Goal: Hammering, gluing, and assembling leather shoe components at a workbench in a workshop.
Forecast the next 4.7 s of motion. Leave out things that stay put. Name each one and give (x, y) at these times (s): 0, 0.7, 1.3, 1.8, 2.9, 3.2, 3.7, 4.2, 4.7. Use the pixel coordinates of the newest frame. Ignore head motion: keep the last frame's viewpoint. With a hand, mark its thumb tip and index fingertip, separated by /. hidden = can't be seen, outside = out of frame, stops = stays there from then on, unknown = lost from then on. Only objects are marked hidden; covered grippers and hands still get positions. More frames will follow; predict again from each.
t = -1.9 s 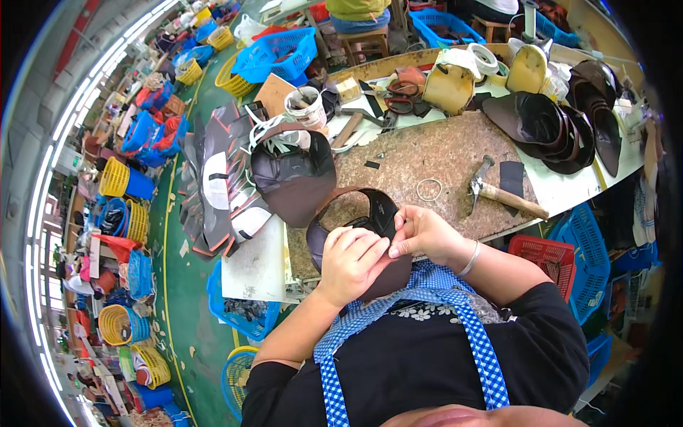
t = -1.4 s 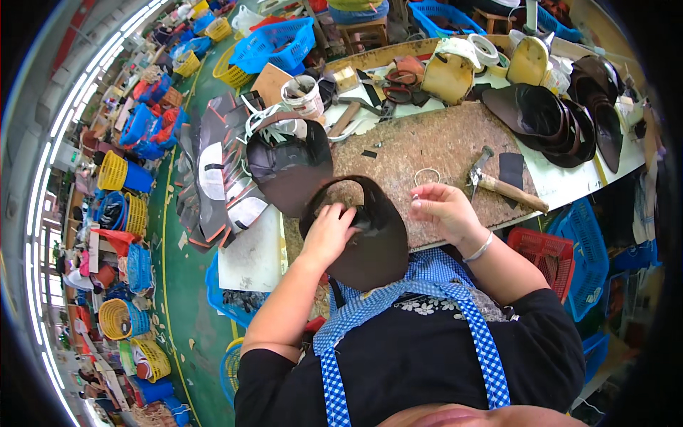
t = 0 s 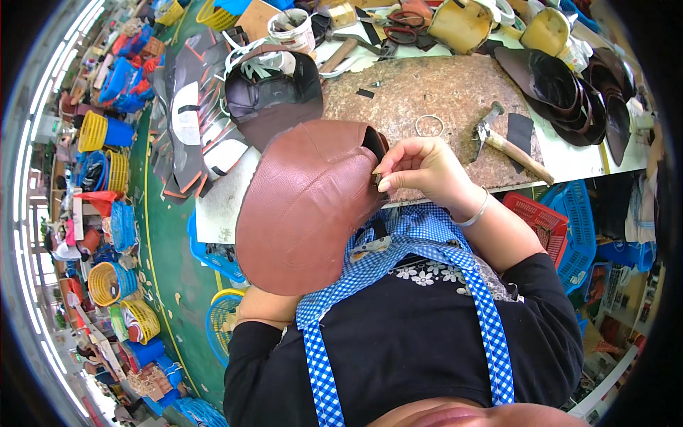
brown leather shoe upper: hidden hidden (324, 190) (373, 161) (362, 156) (360, 156) (315, 171) (291, 188) (300, 185)
small metal shoe ornament: (378, 179) (390, 190) (397, 174) hidden hidden hidden (368, 153) (378, 149) (386, 145)
right hand: (381, 186)/(381, 174) (392, 200)/(396, 183) (401, 181)/(404, 162) (397, 149)/(394, 128) (371, 188)/(366, 169) (374, 184)/(367, 165) (387, 159)/(389, 140) (380, 171)/(370, 158) (384, 156)/(379, 144)

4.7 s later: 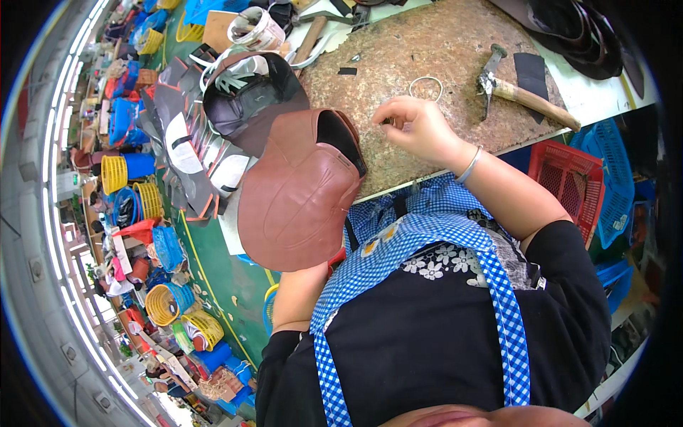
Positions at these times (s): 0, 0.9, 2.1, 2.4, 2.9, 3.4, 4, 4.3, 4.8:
brown leather shoe upper: (301, 190) hidden hidden hidden hidden (331, 210) (360, 165) (368, 152) (363, 148)
small metal shoe ornament: (386, 122) (383, 164) (382, 173) (387, 177) (388, 181) (388, 176) hidden hidden hidden
right hand: (386, 134)/(378, 122) (392, 170)/(391, 159) (390, 176)/(385, 165) (394, 177)/(389, 169) (395, 182)/(395, 153) (395, 185)/(397, 155) (393, 117)/(405, 90) (392, 191)/(375, 166) (379, 179)/(378, 166)

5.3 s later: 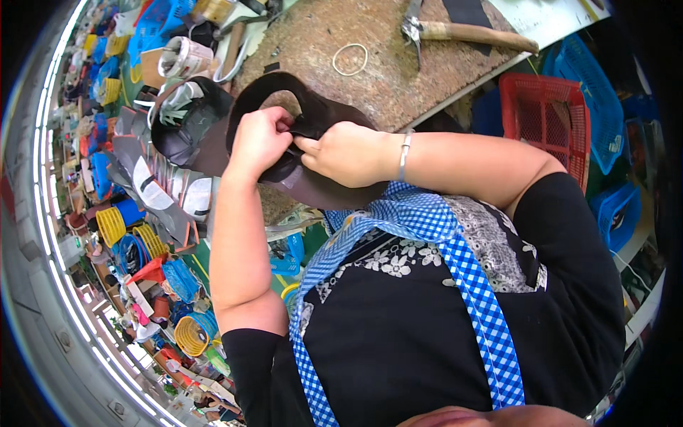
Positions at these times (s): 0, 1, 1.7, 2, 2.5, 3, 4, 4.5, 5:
brown leather shoe upper: (307, 139) (332, 148) (264, 154) (313, 158) (329, 168) (329, 166) (340, 184) (344, 187) (350, 162)
small metal shoe ornament: hidden hidden (250, 137) (289, 171) (303, 167) (303, 185) (311, 185) (312, 192) (275, 196)
left hand: (282, 135)/(287, 121) (342, 181)/(328, 155) (226, 208)/(216, 173) (263, 206)/(246, 170) (280, 195)/(260, 148) (287, 202)/(287, 180) (302, 194)/(300, 176) (282, 190)/(301, 178) (249, 184)/(264, 176)
right hand: (326, 170)/(315, 158) (365, 175)/(327, 148) (289, 221)/(234, 162) (329, 156)/(298, 122) (341, 139)/(306, 111) (338, 155)/(304, 109) (323, 172)/(285, 143) (319, 164)/(288, 140) (344, 55)/(304, 6)

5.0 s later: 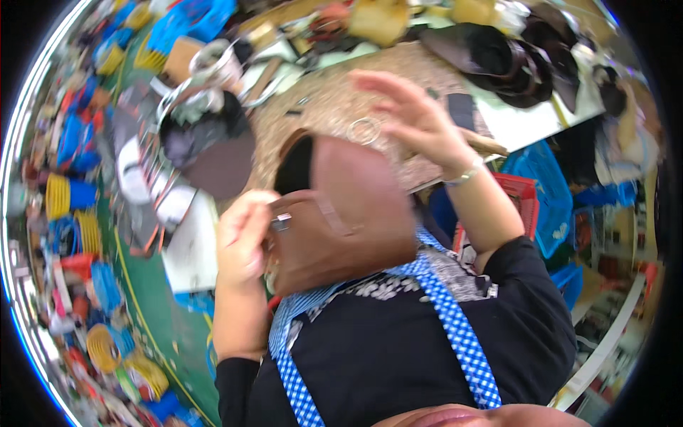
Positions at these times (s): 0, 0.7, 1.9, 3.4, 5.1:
brown leather shoe upper: (341, 213) (483, 52) (470, 46) stops
brown leather shoe upper: (207, 139) (216, 138) (297, 195) (300, 200) (233, 217)
small metal shoe ornament: (303, 101) (303, 101) (303, 101) hidden (316, 187)
left hand: (260, 204)/(275, 202) (193, 153)/(166, 150) (283, 208)/(280, 201) (295, 198)/(285, 178) (289, 191)/(277, 170)
right hand: (381, 127)/(365, 75) (524, 50)/(533, 47) (320, 230)/(309, 214) (312, 107)/(308, 103) (321, 187)/(311, 171)

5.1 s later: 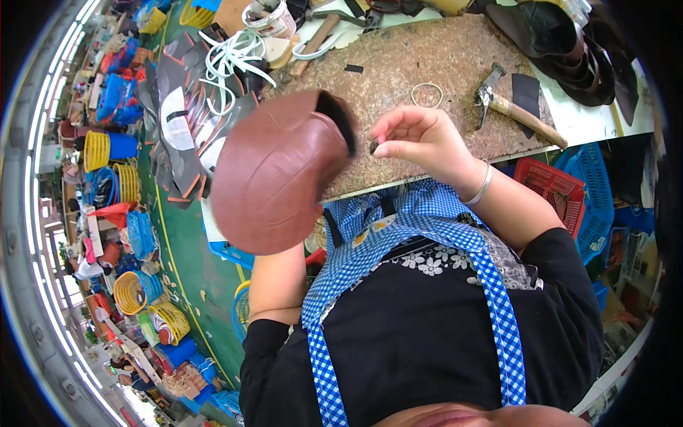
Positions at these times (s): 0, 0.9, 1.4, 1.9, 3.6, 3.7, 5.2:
brown leather shoe upper: (282, 171) (299, 193) (304, 195) (310, 199) (294, 164) (290, 161) (343, 155)
small metal shoe ornament: (375, 147) (370, 167) (377, 166) (375, 169) hidden hidden hidden
left hand: (345, 149)/(332, 126) (376, 188)/(354, 139) (374, 210)/(367, 159) (380, 210)/(380, 166) (346, 159)/(351, 127) (340, 152)/(346, 126) (327, 140)/(332, 130)
right hand: (379, 148)/(371, 130) (375, 170)/(370, 160) (379, 171)/(381, 141) (379, 178)/(374, 164) (396, 126)/(402, 105) (406, 108)/(417, 88) (356, 187)/(356, 173)

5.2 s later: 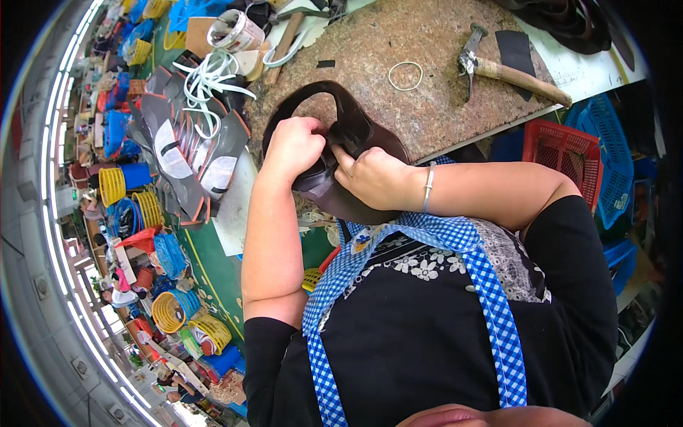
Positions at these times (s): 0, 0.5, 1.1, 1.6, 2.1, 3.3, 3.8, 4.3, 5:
brown leather shoe upper: (336, 152) (346, 152) (377, 59) outside outside stops
stack of grey and white shoe panels: (169, 152) (169, 152) (169, 152) (159, 162) (162, 155) (326, 35) (259, 50) stops
stack of grey and white shoe panels: (217, 176) (217, 176) (217, 176) (217, 176) (217, 176) (236, 178) (246, 191) (250, 197) (199, 252)
bunch of white strips: (210, 83) (210, 83) (210, 83) (210, 83) (210, 83) (210, 83) (227, 89) (225, 67) (254, 57)
left hand: (316, 140)/(322, 128) (356, 186)/(348, 158) (314, 211)/(300, 199) (213, 148)/(182, 150) (183, 150)/(162, 163) (249, 156)/(229, 154) (258, 178)/(247, 177) (263, 190)/(256, 188) (196, 259)/(192, 251)
right hand: (354, 181)/(352, 167) (381, 180)/(359, 152) (435, 12)/(434, 4) unknown

